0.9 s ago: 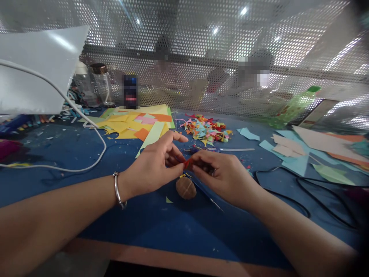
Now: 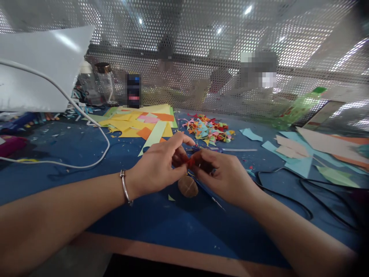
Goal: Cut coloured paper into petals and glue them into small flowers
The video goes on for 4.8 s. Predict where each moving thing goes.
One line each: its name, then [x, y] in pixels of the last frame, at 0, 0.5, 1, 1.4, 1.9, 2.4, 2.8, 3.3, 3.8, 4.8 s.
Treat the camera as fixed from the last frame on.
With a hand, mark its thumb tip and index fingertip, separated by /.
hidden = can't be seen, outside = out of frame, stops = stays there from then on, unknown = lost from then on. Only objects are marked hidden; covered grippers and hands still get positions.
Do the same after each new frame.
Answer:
orange paper flower: [190, 162] [189, 162] [190, 161] [189, 162] [187, 167] [186, 172] [186, 173] [192, 164] stops
left hand: [187, 166]/[193, 148] [181, 164]/[194, 151] [188, 163]/[189, 156] [188, 159]/[186, 153] [187, 161]/[185, 156] [188, 161]/[186, 150] [193, 158]/[186, 149] [194, 159]/[188, 148] [191, 160]/[187, 152] [184, 163]/[186, 165]
right hand: [194, 166]/[193, 171] [193, 167]/[193, 172] [197, 168]/[192, 170] [196, 168]/[191, 170] [194, 171]/[185, 163] [193, 174]/[186, 172] [193, 177]/[185, 174] [196, 169]/[191, 167] stops

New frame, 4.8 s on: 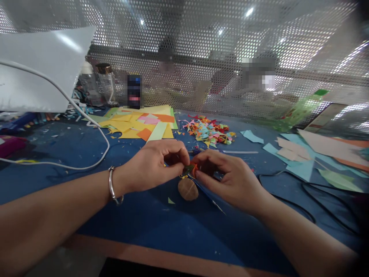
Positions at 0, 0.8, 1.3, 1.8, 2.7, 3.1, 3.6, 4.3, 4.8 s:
left hand: [184, 166]/[186, 169] [184, 166]/[186, 168] [185, 170]/[184, 169] [185, 170]/[181, 168] [187, 166]/[182, 165] [182, 169]/[180, 169] [179, 169]/[185, 170] [181, 166]/[187, 169] [177, 170]/[183, 174]
right hand: [195, 172]/[191, 171] [195, 171]/[191, 170] [193, 171]/[189, 171] [194, 169]/[189, 170] [197, 163]/[190, 163] [195, 167]/[188, 169] [196, 168]/[191, 171] [197, 163]/[189, 170] [195, 167]/[191, 177]

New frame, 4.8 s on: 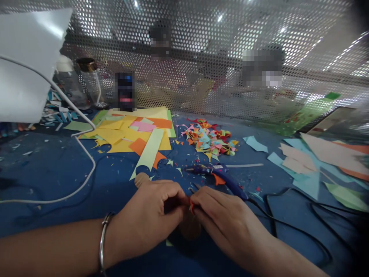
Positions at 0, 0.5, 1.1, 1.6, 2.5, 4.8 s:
orange paper flower: [191, 205] [194, 203] [190, 197] [176, 168] [172, 162] [180, 174]
blue hot glue gun: [223, 176] [223, 176] [223, 176] [223, 175] [231, 162] [234, 186]
left hand: [177, 207]/[185, 214] [180, 205]/[184, 210] [181, 200]/[182, 203] [174, 173]/[170, 172] [171, 166]/[166, 165] [181, 179]/[173, 177]
right hand: [200, 204]/[195, 217] [200, 206]/[194, 211] [202, 197]/[193, 200] [226, 176]/[226, 174] [234, 164]/[232, 168] [216, 194]/[211, 181]

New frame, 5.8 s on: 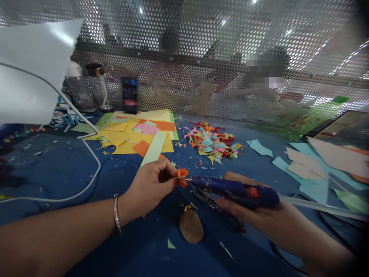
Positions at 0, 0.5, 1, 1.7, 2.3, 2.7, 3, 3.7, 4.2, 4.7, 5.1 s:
orange paper flower: [182, 177] [183, 177] [183, 176] [178, 167] [185, 176] [186, 180] [186, 178] [184, 174] stops
blue hot glue gun: [239, 192] [241, 194] [241, 196] [239, 173] [233, 174] [231, 178] [230, 182] [227, 181] stops
left hand: [183, 182]/[177, 180] [184, 182]/[177, 181] [184, 183]/[176, 181] [179, 174]/[173, 171] [184, 181]/[180, 180] [184, 183]/[182, 183] [183, 182]/[180, 180] [183, 178]/[180, 176] stops
right hand: [217, 203]/[227, 206] [218, 202]/[216, 194] [218, 204]/[215, 187] [220, 180]/[228, 191] [220, 172]/[229, 190] [223, 172]/[223, 183] [243, 187]/[244, 177] [194, 207]/[189, 212] [197, 207]/[189, 209] [193, 207]/[188, 211] [193, 206]/[191, 212]

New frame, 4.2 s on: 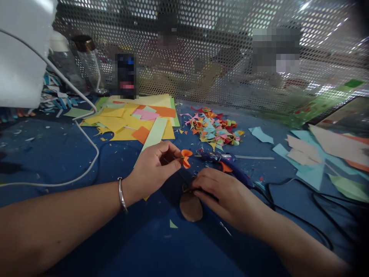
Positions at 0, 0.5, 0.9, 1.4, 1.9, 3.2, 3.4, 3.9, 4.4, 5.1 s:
orange paper flower: [186, 158] [186, 159] [186, 159] [186, 159] [187, 159] [192, 165] stops
round wooden disc: [191, 206] [197, 212] stops
left hand: [186, 162]/[181, 161] [187, 163]/[181, 162] [185, 163]/[181, 162] [185, 163]/[181, 161] [185, 164]/[183, 162] [182, 170]/[185, 172] [183, 170]/[186, 172] [187, 169]/[184, 170] [186, 168]/[185, 170] [188, 171]/[185, 173]
right hand: [198, 191]/[190, 193] [194, 191]/[188, 195] [194, 190]/[192, 195] [195, 190]/[192, 195] [193, 193]/[189, 198] [207, 173]/[206, 179] [207, 174]/[205, 179] [203, 170]/[200, 176] [201, 172]/[198, 176] [200, 173]/[199, 179]

